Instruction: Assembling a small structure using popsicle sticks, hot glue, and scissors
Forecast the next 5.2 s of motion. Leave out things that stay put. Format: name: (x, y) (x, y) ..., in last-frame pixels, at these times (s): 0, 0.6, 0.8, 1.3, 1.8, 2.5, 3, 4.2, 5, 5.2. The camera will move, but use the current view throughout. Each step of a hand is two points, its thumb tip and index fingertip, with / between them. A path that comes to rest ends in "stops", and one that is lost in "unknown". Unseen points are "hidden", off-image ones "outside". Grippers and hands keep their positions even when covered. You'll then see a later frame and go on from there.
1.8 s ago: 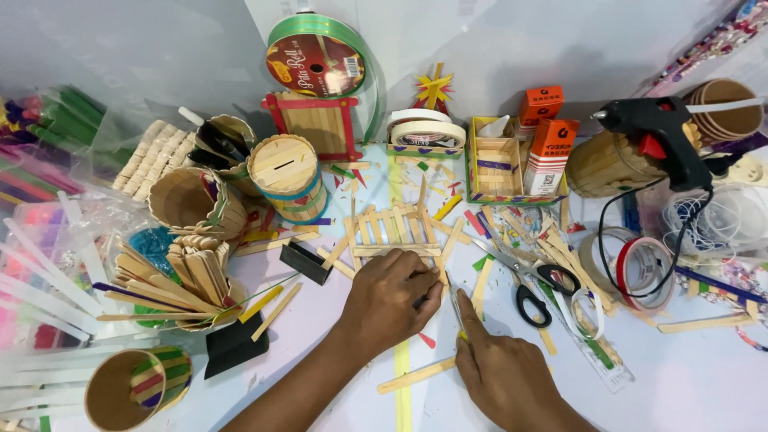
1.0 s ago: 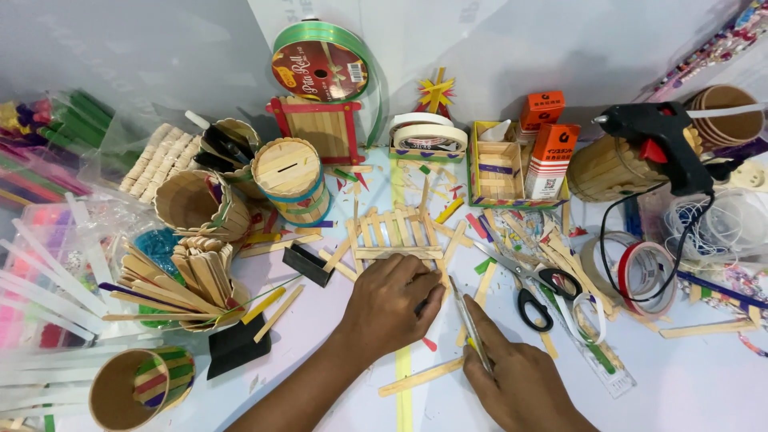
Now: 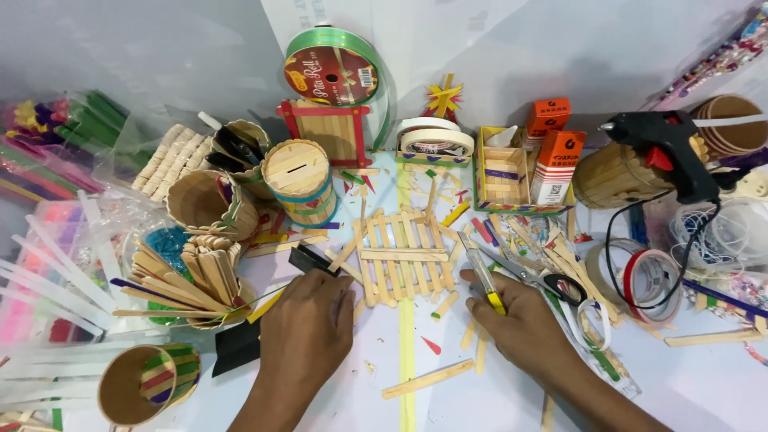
slatted popsicle stick structure: (404, 254) (404, 254) (404, 254) (407, 266) (394, 271) (397, 254) (399, 264) (389, 225) (388, 270) (393, 253)
yellow utility knife: (484, 276) (473, 279) (459, 301) (456, 288) (457, 281) (462, 268) (444, 332) (477, 328) stops
black-handled scissors: (538, 280) (538, 280) (538, 280) (538, 280) (538, 280) (538, 280) (538, 280) (521, 273) (554, 353) (523, 372)
plain popsicle stick: (404, 254) (404, 254) (404, 254) (408, 266) (392, 268) (395, 248) (398, 259) hidden hidden hidden
left hand: (347, 297)/(348, 282) (362, 313)/(372, 312) (354, 287)/(350, 257) (371, 272)/(363, 240) (358, 244)/(362, 227) (355, 227)/(357, 205) (366, 257)/(355, 253) (341, 223)/(352, 216) (323, 230)/(366, 215) (315, 235)/(358, 239)
right hand: (473, 300)/(462, 274) (475, 299)/(468, 273) (480, 302)/(470, 279) (461, 306)/(457, 282) (462, 296)/(453, 292) (470, 289)/(459, 277) (474, 337)/(457, 312) (532, 302)/(526, 259) (579, 391)/(537, 360) (548, 399)/(515, 381)

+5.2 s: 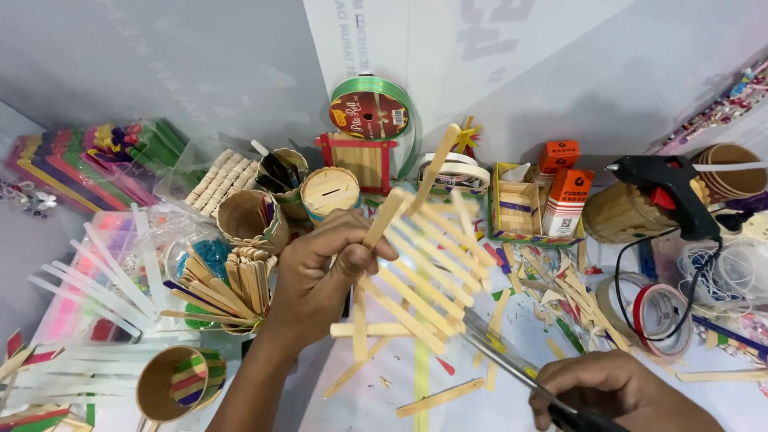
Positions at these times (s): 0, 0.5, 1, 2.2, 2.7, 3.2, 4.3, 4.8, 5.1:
slatted popsicle stick structure: (426, 266) (426, 257) (428, 258) (429, 262) (424, 263) (413, 261) (382, 257) (406, 276) (419, 287)
yellow utility knife: (494, 340) (494, 340) (494, 340) (494, 340) (494, 340) (494, 340) (487, 337) (536, 288) (542, 295)
black-handled scissors: (538, 386) (510, 402) (509, 397) (510, 399) (500, 407) (498, 396) (499, 276) stops
left hand: (362, 248)/(393, 255) (362, 252)/(391, 256) (369, 254)/(395, 260) (378, 254)/(400, 264) (378, 260)/(399, 263) (394, 280)/(398, 288) (374, 293)/(382, 294) unknown
right hand: (561, 417)/(529, 401) outside/(502, 407) (525, 419)/(495, 399) (521, 421)/(501, 415) (518, 417)/(494, 397) outside/(490, 401) (477, 342)/(479, 324) (517, 294)/(495, 297) (511, 308)/(492, 291)

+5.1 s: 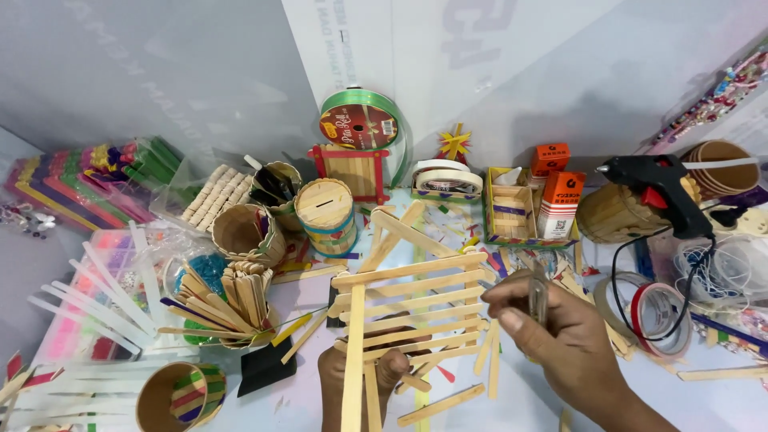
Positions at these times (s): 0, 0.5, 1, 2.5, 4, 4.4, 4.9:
slatted popsicle stick structure: (416, 296) (438, 312) (468, 386) (452, 397) (456, 401) (451, 409) (448, 403)
yellow utility knife: (538, 300) (536, 294) (511, 319) (496, 359) (501, 358) (499, 368) (538, 332)
right hand: (507, 314)/(489, 298) (499, 302)/(499, 302) (475, 349)/(475, 348) (486, 374)/(471, 334) (497, 372)/(485, 337) (497, 384)/(485, 349) (533, 346)/(507, 318)

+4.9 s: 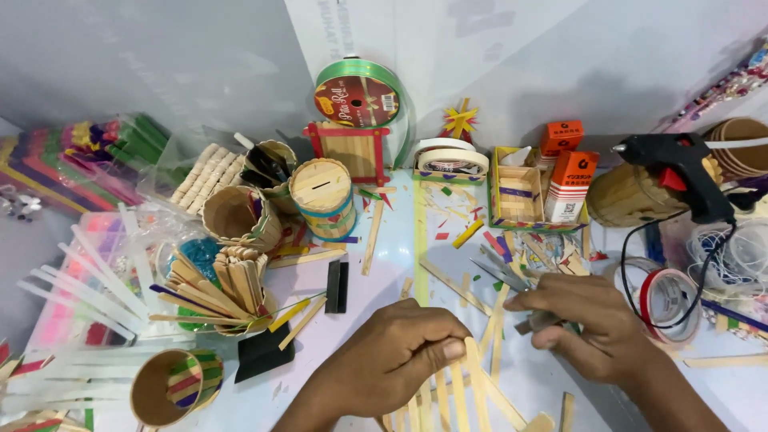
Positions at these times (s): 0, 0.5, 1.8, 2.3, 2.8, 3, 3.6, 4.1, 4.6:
slatted popsicle stick structure: (446, 394) (449, 397) (451, 405) (454, 410) (457, 384) (453, 387) (445, 394) stops
yellow utility knife: (542, 320) (504, 350) (508, 365) (508, 366) (526, 309) (512, 328) (505, 343) (505, 346) (506, 338)
left hand: (460, 346)/(461, 353) (464, 349)/(466, 358) (471, 363)/(470, 371) (478, 368)/(473, 374) (455, 347)/(471, 327) (450, 345)/(462, 334) (455, 353)/(466, 353) (460, 361)/(470, 361) (457, 359)/(466, 363)
right hand: (537, 336)/(509, 305) (496, 367)/(479, 331) (501, 383)/(482, 338) (502, 385)/(484, 340) (524, 327)/(494, 284) (516, 330)/(488, 297) (493, 345)/(476, 329) (498, 343)/(476, 337) (506, 336)/(481, 327)

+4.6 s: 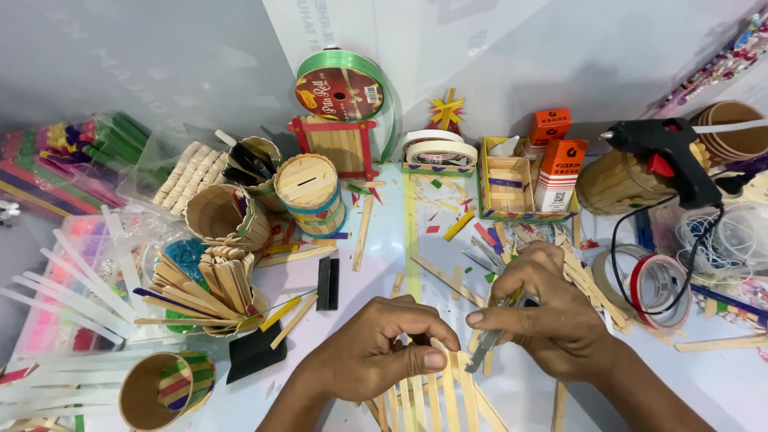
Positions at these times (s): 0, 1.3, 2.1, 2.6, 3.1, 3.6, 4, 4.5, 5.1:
slatted popsicle stick structure: (434, 394) (443, 380) (456, 349) (469, 346) (457, 357) (439, 355) (397, 375) (433, 383) (434, 383)
yellow utility knife: (496, 330) (499, 302) (546, 284) (573, 276) (545, 284) (521, 284) (506, 296) (506, 326) (501, 329)
left hand: (446, 353)/(456, 356) (448, 330)/(459, 316) (373, 273)/(404, 259) (402, 308)/(406, 282) (400, 309)/(407, 290) (382, 312)/(456, 277) (382, 340)/(422, 345) (441, 335)/(439, 341) (446, 335)/(442, 341)
right hand: (495, 328)/(470, 320) (492, 311)/(468, 296) (504, 290)/(503, 304) (529, 282)/(526, 297) (508, 289)/(542, 323) (483, 301)/(482, 316) (473, 311)/(472, 326) (485, 353)/(483, 292) (480, 356)/(479, 291)

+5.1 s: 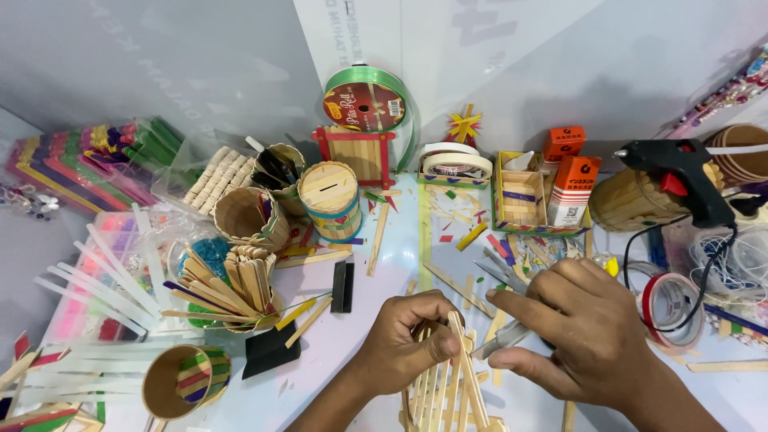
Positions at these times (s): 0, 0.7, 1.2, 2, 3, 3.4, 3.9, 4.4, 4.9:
yellow utility knife: (514, 334) (518, 330) (532, 334) (520, 347) (526, 349) (515, 355) (522, 356) (518, 348) (516, 339)
left hand: (459, 337)/(454, 344) (460, 335)/(452, 352) (460, 349)/(443, 355) (463, 347)/(450, 358) (467, 354)/(458, 359) (469, 355)/(460, 361) (467, 357)/(454, 366) (468, 350)/(450, 360) (464, 343)/(445, 351)
right hand: (492, 358)/(493, 297) (498, 354)/(515, 307) (512, 357)/(516, 308) (501, 376)/(496, 311) (509, 378)/(503, 318) (496, 384)/(494, 318) (505, 388)/(499, 320) (500, 374)/(500, 310) (497, 360)/(509, 308)

